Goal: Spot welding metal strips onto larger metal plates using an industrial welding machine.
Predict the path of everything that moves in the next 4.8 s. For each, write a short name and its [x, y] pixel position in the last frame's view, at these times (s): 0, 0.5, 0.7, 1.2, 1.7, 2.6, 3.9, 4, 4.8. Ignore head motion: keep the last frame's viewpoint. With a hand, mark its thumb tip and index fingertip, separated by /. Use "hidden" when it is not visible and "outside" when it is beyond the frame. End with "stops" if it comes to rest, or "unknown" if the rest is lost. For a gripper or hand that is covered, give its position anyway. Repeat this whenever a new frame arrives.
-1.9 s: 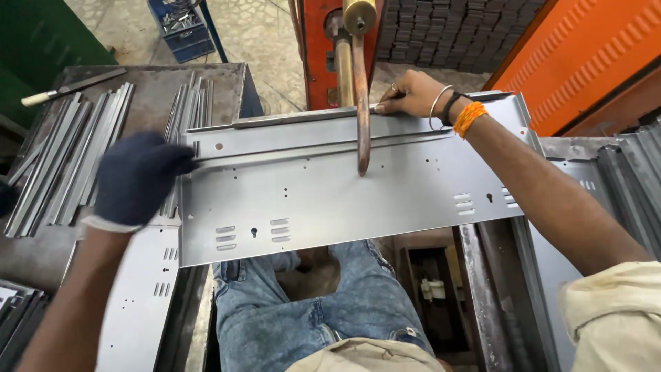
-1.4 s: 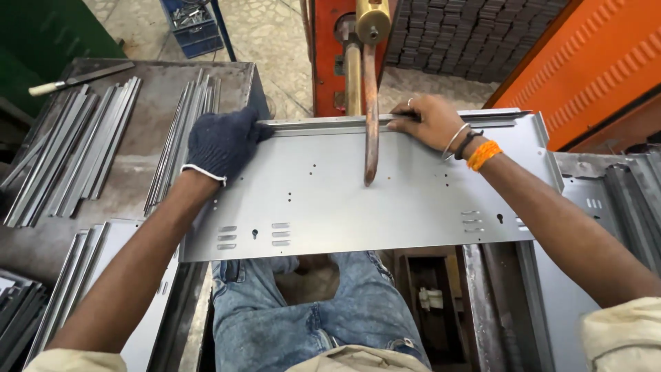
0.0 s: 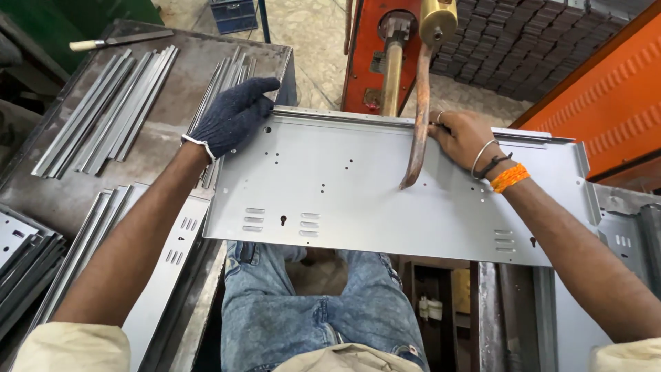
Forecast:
perforated metal plate: [398, 186] [397, 189] [397, 189] [386, 248] [389, 249] [447, 273] [377, 249] [365, 246] [309, 239]
long metal guide bar: [408, 122] [410, 122] [408, 124] [408, 176] [413, 177] [465, 196] [409, 173] [396, 172] [306, 167]
thin metal strip: [403, 128] [405, 128] [402, 130] [403, 182] [408, 184] [460, 203] [407, 180] [390, 179] [304, 173]
left hand: [266, 104]/[275, 84] [281, 114]/[282, 105] [277, 118]/[279, 109] [263, 167]/[267, 157] [266, 173]/[273, 161] [332, 174]/[328, 170] [283, 165]/[276, 152] [264, 165]/[256, 157] [368, 179]/[362, 173]
right hand: [429, 128]/[428, 122] [426, 127]/[427, 120] [426, 130]/[437, 132] [418, 180]/[426, 174] [421, 181]/[436, 184] [465, 200]/[482, 200] [446, 186]/[458, 174] [452, 187]/[464, 178] [413, 180]/[427, 181]

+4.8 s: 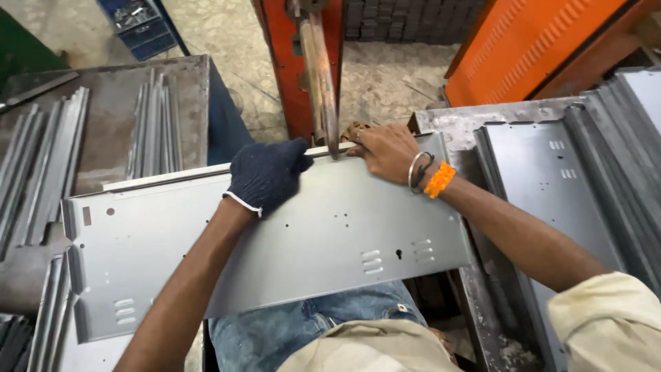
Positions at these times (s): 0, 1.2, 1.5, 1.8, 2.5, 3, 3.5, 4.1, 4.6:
perforated metal plate: [268, 238] [201, 270] [200, 260] [189, 258] [275, 317] [300, 337] [292, 341] outside outside
long metal guide bar: [243, 167] [196, 182] [191, 183] [186, 182] [257, 230] [280, 244] [327, 234] [285, 238] [213, 240]
thin metal strip: [243, 174] [196, 189] [191, 190] [187, 189] [257, 237] [279, 250] [274, 248] [134, 316] outside
left hand: [308, 161]/[302, 157] [254, 177]/[239, 178] [249, 180]/[227, 185] [248, 178]/[228, 181] [321, 230]/[305, 230] [326, 251]/[309, 241] [320, 248]/[304, 239] [181, 263]/[187, 252] outside
right hand: [355, 150]/[369, 147] [361, 153]/[359, 149] [372, 160]/[349, 146] [370, 158]/[357, 148] [377, 236]/[374, 213] [364, 253]/[363, 223] [428, 229]/[435, 219] [358, 222]/[367, 214] [297, 256]/[303, 252]

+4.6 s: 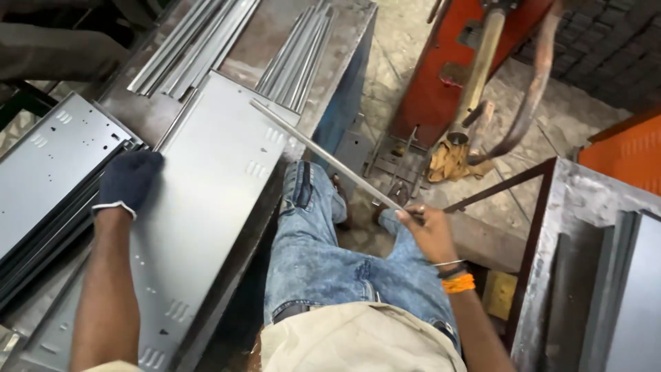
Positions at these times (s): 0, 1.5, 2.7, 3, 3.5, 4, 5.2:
perforated metal plate: [170, 232] [201, 171] stops
perforated metal plate: [638, 305] [638, 305] [527, 210] [491, 178] [484, 159] [483, 165] [479, 163]
long metal guide bar: [336, 163] [618, 325] [649, 122] [589, 103] [647, 179] [550, 102] [527, 99]
left hand: [159, 158]/[156, 158] [567, 277]/[559, 286] [515, 202]/[515, 179] [462, 158]/[466, 146] [439, 125]/[448, 64] [444, 80]/[442, 70] [293, 91]/[290, 89]
right hand: [400, 215]/[403, 214] [594, 305]/[610, 305] [590, 190]/[603, 169] [561, 158]/[566, 146] [606, 168]/[624, 163] [527, 96]/[541, 98] [535, 107]/[535, 100]

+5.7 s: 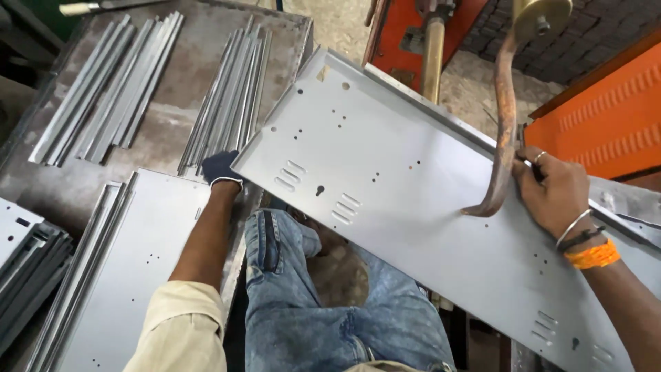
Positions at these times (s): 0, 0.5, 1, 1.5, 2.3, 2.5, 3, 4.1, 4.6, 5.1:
perforated metal plate: [454, 212] [453, 228] [457, 231] [455, 223] [461, 216] [464, 214] [458, 215] [485, 233] stops
long metal guide bar: [501, 147] [512, 166] [514, 166] [510, 158] [516, 155] [521, 153] [481, 137] [522, 154] [504, 149] [501, 147]
thin metal strip: hidden hidden hidden hidden [254, 112] [252, 106] [212, 113] [513, 167] [496, 157] [494, 156]
left hand: [242, 161]/[235, 163] [253, 148]/[246, 148] [250, 152]/[236, 157] [239, 151]/[235, 152] [229, 158]/[226, 162] [235, 158]/[233, 158] [57, 225]/[77, 205] [377, 150]/[362, 138] [334, 134]/[337, 121] [332, 123]/[340, 112]
right hand: [515, 162]/[517, 156] [519, 177]/[521, 168] [521, 175]/[522, 166] [514, 168]/[516, 159] [522, 162]/[523, 151] [524, 160]/[523, 154] [501, 148]/[498, 137] [506, 157]/[503, 141] [501, 151]/[513, 146] [484, 154]/[499, 142]

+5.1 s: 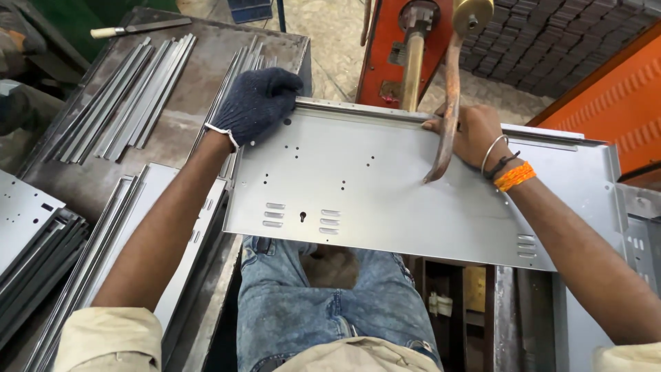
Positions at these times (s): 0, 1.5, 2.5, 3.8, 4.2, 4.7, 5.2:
perforated metal plate: [423, 188] [410, 244] [461, 259] [488, 265] [370, 241] [332, 232] [322, 246]
long metal guide bar: [434, 118] [434, 169] [484, 185] [504, 190] [395, 173] [342, 162] [327, 169]
thin metal strip: [429, 125] [432, 177] [479, 192] [499, 197] [392, 180] [339, 168] [325, 175]
left hand: [294, 96]/[301, 88] [296, 159]/[295, 150] [353, 165]/[343, 162] [378, 174]/[374, 158] [269, 159]/[261, 145] [395, 180]/[380, 175] [386, 184]/[378, 180]
right hand: [426, 127]/[441, 119] [447, 175]/[461, 177] [489, 191]/[502, 190] [500, 195]/[520, 192] [478, 190]/[486, 190] [441, 184]/[443, 178] [432, 187]/[437, 183]

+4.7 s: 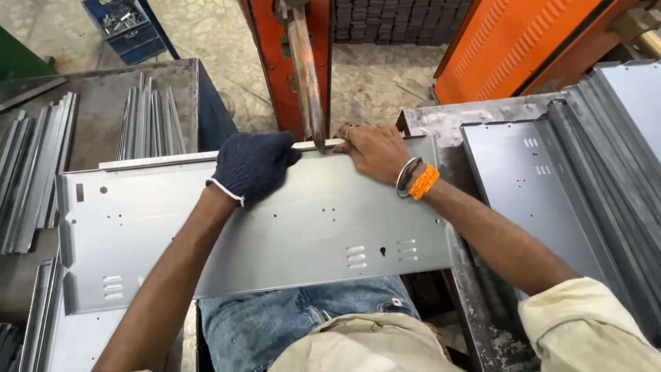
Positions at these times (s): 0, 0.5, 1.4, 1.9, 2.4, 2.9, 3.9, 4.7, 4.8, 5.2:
perforated metal plate: [258, 225] [253, 241] [241, 245] [218, 242] [187, 253] [197, 276] [263, 293] [123, 354] outside outside
long metal guide bar: [243, 155] [231, 167] [221, 168] [202, 167] [182, 175] [191, 193] [258, 237] [259, 223] [208, 237] [164, 263]
thin metal strip: [243, 162] [231, 173] [222, 175] [201, 175] [182, 182] [191, 202] [253, 246] [29, 366] outside outside
left hand: [298, 155]/[284, 156] [291, 161]/[283, 160] [286, 163]/[265, 169] [268, 161]/[252, 162] [232, 174]/[213, 179] [241, 190]/[221, 195] [303, 241]/[286, 232] [62, 310]/[68, 302] [7, 345]/[16, 332] [88, 271]/[121, 257]
right hand: [343, 144]/[345, 138] [337, 150]/[342, 145] [363, 146]/[368, 141] [353, 142]/[352, 134] [358, 147]/[343, 134] [366, 159]/[345, 138] [319, 244]/[326, 217] [338, 240]/[341, 239] [293, 244]/[296, 241] [256, 267]/[262, 262]

